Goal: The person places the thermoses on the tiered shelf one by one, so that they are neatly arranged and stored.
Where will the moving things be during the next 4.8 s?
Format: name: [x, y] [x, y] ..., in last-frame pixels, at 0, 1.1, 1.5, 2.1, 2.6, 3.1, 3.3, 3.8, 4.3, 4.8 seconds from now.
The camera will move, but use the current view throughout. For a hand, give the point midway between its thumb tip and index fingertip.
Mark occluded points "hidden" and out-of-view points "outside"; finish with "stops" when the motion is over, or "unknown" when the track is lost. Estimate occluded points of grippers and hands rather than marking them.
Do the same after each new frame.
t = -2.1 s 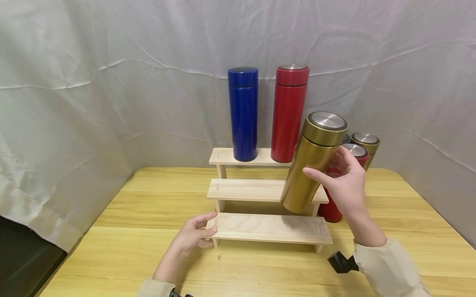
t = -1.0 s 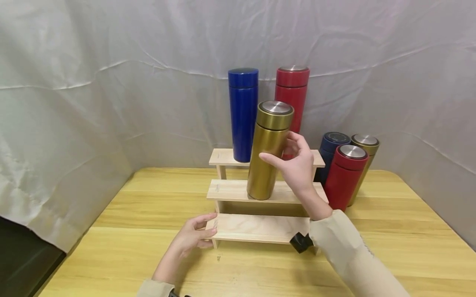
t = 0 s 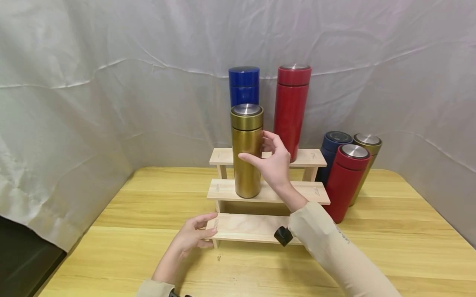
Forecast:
right hand: [251, 142] [251, 144] [261, 148] [278, 155] [295, 162] [309, 173] [318, 178] [336, 186] [354, 185] [360, 177]

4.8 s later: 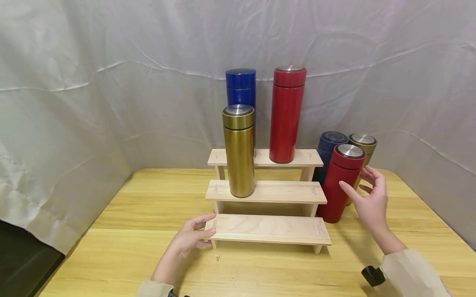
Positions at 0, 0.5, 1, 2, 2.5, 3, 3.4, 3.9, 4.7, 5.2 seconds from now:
matte red thermos: [341, 182] [342, 183] [342, 183] [350, 177] [358, 167] [364, 156] [360, 150] [338, 147] [305, 149] [296, 152]
right hand: [356, 176] [351, 175] [348, 177] [358, 169] [367, 159] [374, 149] [369, 140] [347, 138] [311, 139] [303, 143]

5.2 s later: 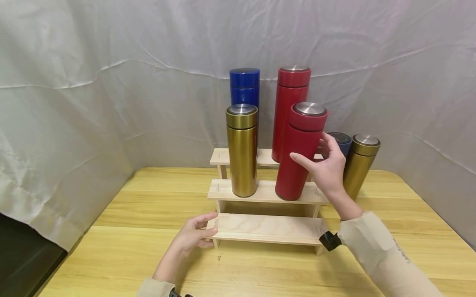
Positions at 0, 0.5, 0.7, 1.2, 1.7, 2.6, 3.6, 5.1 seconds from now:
right hand: [306, 143] [302, 142] [301, 143] [303, 144] [314, 152] [338, 171] [371, 172] [362, 163]

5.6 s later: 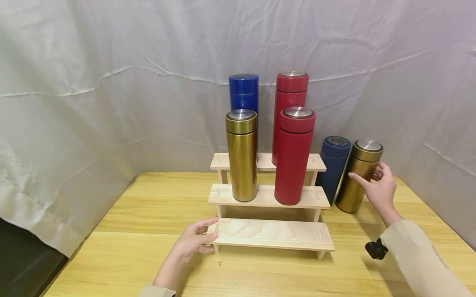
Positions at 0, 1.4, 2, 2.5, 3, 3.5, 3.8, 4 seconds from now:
gold thermos: [359, 176] [363, 183] [364, 185] [357, 191] [338, 195] [315, 194] [303, 195] [292, 197]
right hand: [365, 168] [369, 174] [371, 176] [364, 181] [346, 184] [324, 190] [310, 190] [299, 191]

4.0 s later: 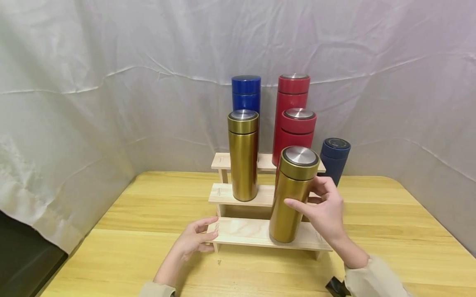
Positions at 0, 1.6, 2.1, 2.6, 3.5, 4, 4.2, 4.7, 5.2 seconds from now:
gold thermos: [292, 196] [242, 197] stops
right hand: [299, 191] [246, 192] [245, 190] [249, 188] [275, 194] [297, 194] [306, 192] [320, 191] [332, 187]

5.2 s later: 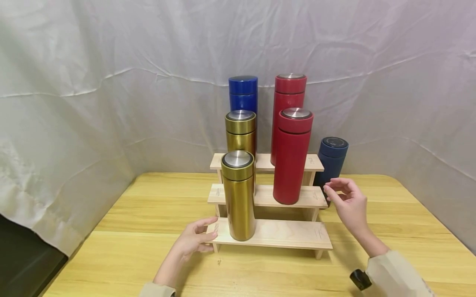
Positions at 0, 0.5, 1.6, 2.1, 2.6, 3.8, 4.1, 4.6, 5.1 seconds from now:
matte navy thermos: [329, 168] [329, 168] [329, 168] [328, 170] [330, 172] [344, 177] [347, 178] [353, 178] [356, 178]
right hand: [331, 186] [338, 172] [339, 162] [333, 164] [335, 165] [353, 171] [353, 168] [361, 168] [364, 168]

